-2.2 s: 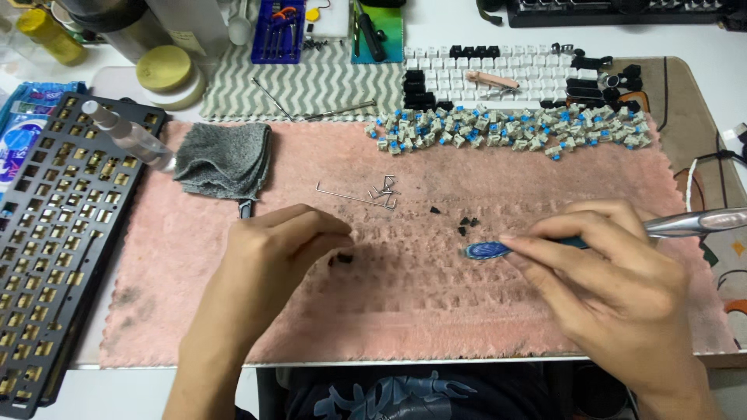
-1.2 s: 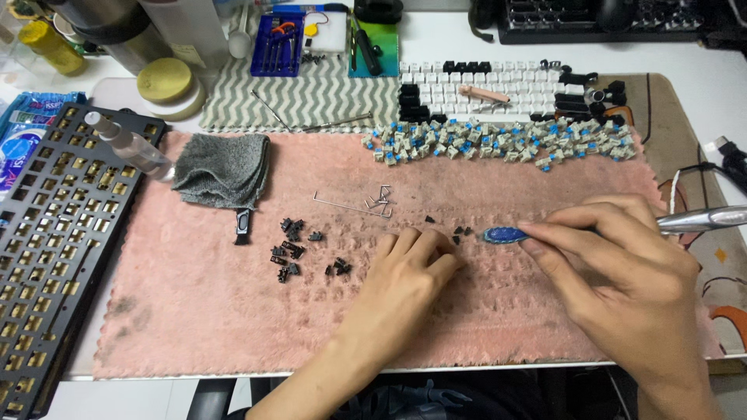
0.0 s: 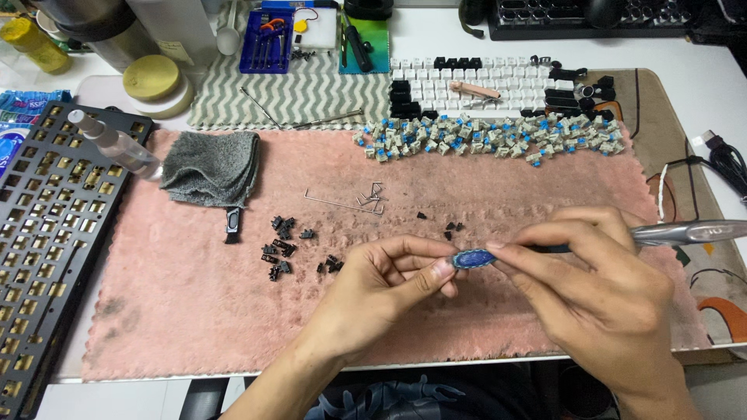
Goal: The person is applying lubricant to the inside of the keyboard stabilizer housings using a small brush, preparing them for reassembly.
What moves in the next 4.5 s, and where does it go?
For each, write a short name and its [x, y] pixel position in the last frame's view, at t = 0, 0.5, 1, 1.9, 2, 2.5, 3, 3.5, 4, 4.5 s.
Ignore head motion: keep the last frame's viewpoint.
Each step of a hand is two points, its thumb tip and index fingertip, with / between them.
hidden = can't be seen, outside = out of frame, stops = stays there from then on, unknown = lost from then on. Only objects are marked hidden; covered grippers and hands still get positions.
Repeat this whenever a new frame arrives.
blue and silver toothbrush: [605, 240] [604, 241] [607, 237] [608, 240] [612, 237] [607, 244] [598, 246] [581, 242] [616, 228] [641, 223]
small black stabilizer stem: [451, 261] [452, 267] [455, 259] [454, 257] [453, 257] [450, 257] [447, 263] [441, 255] [335, 263] hidden
left hand: [447, 273]/[456, 256] [449, 280]/[457, 264] [451, 269]/[447, 221] [453, 274]/[454, 251] [455, 276]/[453, 256] [443, 264]/[455, 252] [446, 264]/[460, 264] [432, 260]/[444, 252] [333, 264]/[328, 277] [426, 271]/[451, 238]
right hand: [509, 255]/[492, 245] [517, 258]/[494, 249] [527, 245]/[500, 241] [521, 252]/[497, 243] [518, 253]/[497, 244] [517, 250]/[494, 244] [516, 262]/[488, 252] [504, 258]/[484, 246] [520, 236]/[512, 223] [539, 225]/[535, 213]

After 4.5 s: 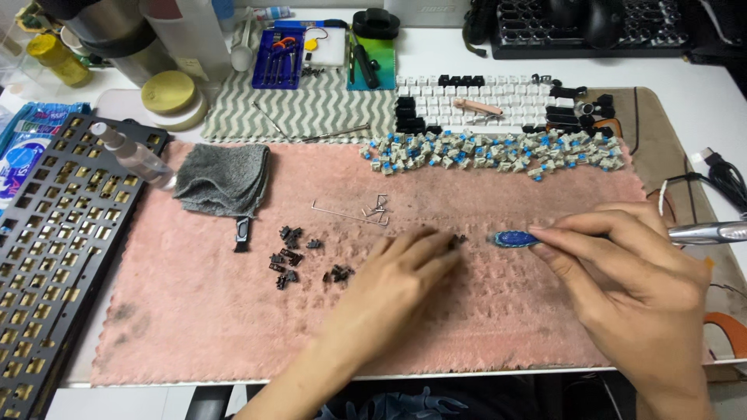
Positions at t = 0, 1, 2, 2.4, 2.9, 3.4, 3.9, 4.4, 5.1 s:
blue and silver toothbrush: [640, 237] [616, 239] [600, 246] [596, 253] [586, 263] [598, 256] [593, 252] [594, 256] [606, 257]
small black stabilizer stem: [453, 245] [464, 268] [441, 254] [450, 258] [442, 266] [447, 260] [448, 261] [450, 266] [455, 269]
left hand: [431, 282]/[455, 250] [444, 290]/[457, 268] [438, 266]/[440, 242] [442, 270]/[441, 232] [440, 271]/[438, 232] [442, 275]/[432, 229] [439, 272]/[424, 210] [442, 275]/[426, 211] [450, 285]/[435, 217]
right hand: [541, 238]/[537, 226] [530, 244]/[520, 231] [517, 260]/[502, 248] [513, 263]/[496, 252] [504, 265]/[485, 256] [518, 258]/[496, 251] [517, 258]/[494, 251] [520, 262]/[492, 254] [537, 265]/[500, 257]

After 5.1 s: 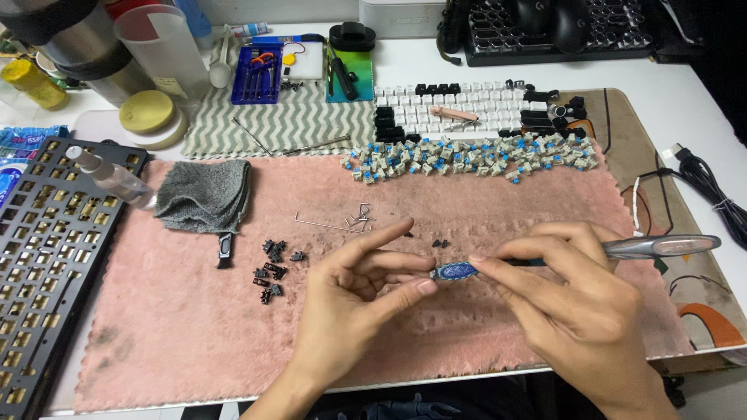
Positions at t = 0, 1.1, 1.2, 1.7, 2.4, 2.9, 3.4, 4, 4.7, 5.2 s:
blue and silver toothbrush: [575, 255] [549, 266] [554, 264] [559, 256] [559, 257] [567, 248] [589, 239] [574, 244] [528, 270] [547, 260]
small black stabilizer stem: [433, 274] [421, 288] [421, 286] [430, 282] [434, 284] [328, 276] hidden hidden hidden hidden
small black stabilizer stem: [409, 234] [409, 234] [409, 234] [409, 234] [409, 234] [409, 234] [410, 234] [427, 255] [410, 290] [422, 280]
left hand: [430, 291]/[413, 223] [417, 300]/[421, 227] [416, 300]/[421, 228] [423, 295]/[422, 230] [424, 293]/[416, 222] [323, 282]/[344, 246] [386, 247]/[409, 228] [421, 269]/[432, 250] [437, 300]/[441, 278] [430, 293]/[431, 271]
right hand: [513, 266]/[476, 260] [485, 287]/[452, 275] [487, 286]/[454, 275] [488, 280]/[461, 271] [491, 282]/[469, 274] [496, 277]/[474, 261] [509, 260]/[491, 248] [501, 260]/[478, 248] [459, 287]/[445, 271] [473, 282]/[461, 264]

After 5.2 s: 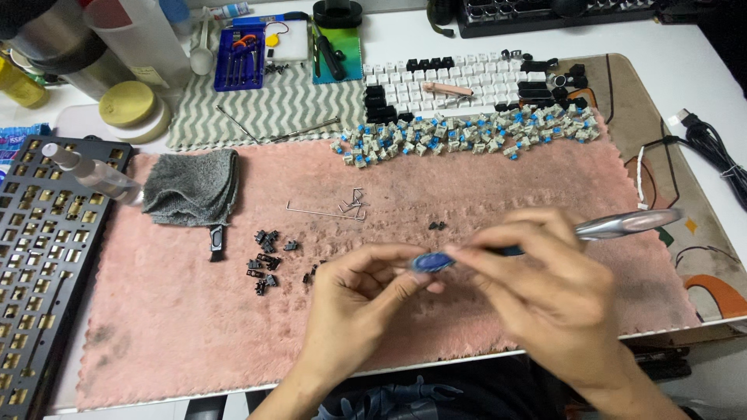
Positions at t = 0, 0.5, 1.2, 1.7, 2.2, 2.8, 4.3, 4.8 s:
blue and silver toothbrush: [545, 238] [552, 240] [569, 241] [577, 241] [579, 237] [573, 239] [596, 230] [576, 234]
small black stabilizer stem: [414, 265] [416, 263] [415, 258] [420, 263] [418, 259] [423, 272] [434, 260] [427, 271]
left hand: [425, 277]/[426, 254] [423, 276]/[428, 257] [415, 275]/[419, 252] [421, 276]/[420, 254] [419, 274]/[415, 252] [425, 284]/[422, 265] [424, 278]/[433, 261] [422, 281]/[435, 274]
right hand: [468, 264]/[455, 246] [469, 258]/[457, 249] [493, 247]/[466, 244] [489, 251]/[470, 249] [494, 248]/[470, 247] [481, 259]/[465, 252] [502, 244]/[481, 240] [485, 255]/[470, 248]

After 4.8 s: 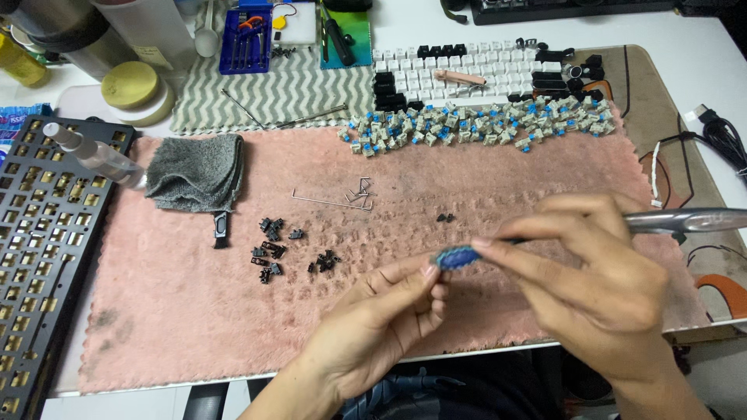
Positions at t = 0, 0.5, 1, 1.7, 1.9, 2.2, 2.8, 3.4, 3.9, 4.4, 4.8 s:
blue and silver toothbrush: [595, 229] [598, 231] [634, 216] [673, 208] [684, 211] [654, 217] [539, 242] [540, 240] [570, 230] [567, 233] [577, 229]
small black stabilizer stem: [437, 264] [438, 270] [330, 260] hidden hidden hidden hidden hidden hidden hidden hidden
small black stabilizer stem: [441, 218] [441, 218] [441, 218] [439, 213] [440, 218] [445, 253] [419, 269] [413, 255] [430, 249] stops
left hand: [430, 273]/[443, 266] [429, 272]/[443, 271] [324, 259]/[330, 258] [416, 235]/[440, 218] [427, 231]/[439, 223] [437, 260]/[439, 254] [428, 277]/[429, 255] [414, 261]/[409, 243] [429, 262]/[418, 218] [422, 258]/[402, 214] [424, 259]/[397, 208]
right hand: [497, 249]/[482, 241] [502, 254]/[482, 248] [524, 213]/[518, 214] [547, 202]/[552, 197] [557, 205]/[559, 200] [533, 220]/[529, 212] [464, 264]/[458, 247] [465, 254]/[459, 239] [484, 241]/[473, 233] [483, 242]/[472, 233] [495, 237]/[476, 234]

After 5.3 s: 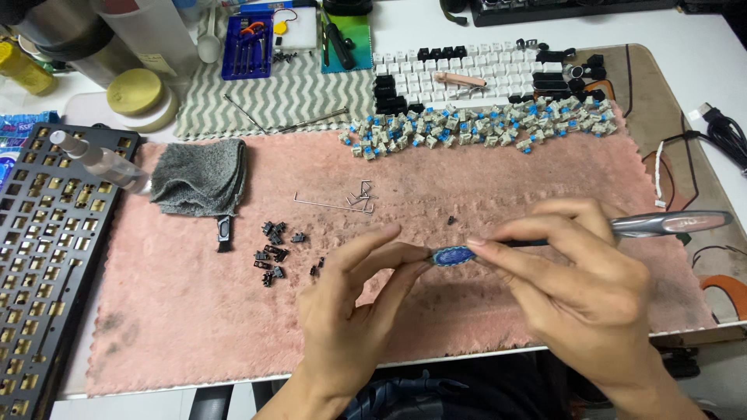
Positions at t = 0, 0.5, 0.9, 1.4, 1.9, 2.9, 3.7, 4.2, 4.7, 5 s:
blue and silver toothbrush: [581, 233] [599, 228] [567, 244] [579, 235] [615, 210] [701, 210] [582, 241] [558, 243] [564, 239] [576, 234]
small black stabilizer stem: [431, 258] [422, 249] [421, 267] [414, 251] [338, 259] hidden hidden hidden hidden hidden
small black stabilizer stem: [451, 219] [451, 219] [451, 219] [451, 219] [451, 219] [452, 218] [430, 269] [418, 269] [420, 263] [407, 248]
left hand: [423, 270]/[390, 234] [420, 261]/[414, 233] [429, 273]/[427, 257] [410, 262]/[407, 253] [324, 270]/[349, 251] [450, 226]/[450, 222] [429, 276]/[425, 266] [425, 279]/[416, 270] [421, 270]/[418, 269] [408, 258]/[408, 250]
right hand: [497, 243]/[471, 244] [513, 233]/[485, 235] [480, 256]/[469, 248] [499, 241]/[473, 237] [514, 207]/[514, 198] [563, 201]/[568, 189] [481, 259]/[475, 248] [468, 260]/[458, 250] [479, 254]/[461, 250] [488, 246]/[471, 242]

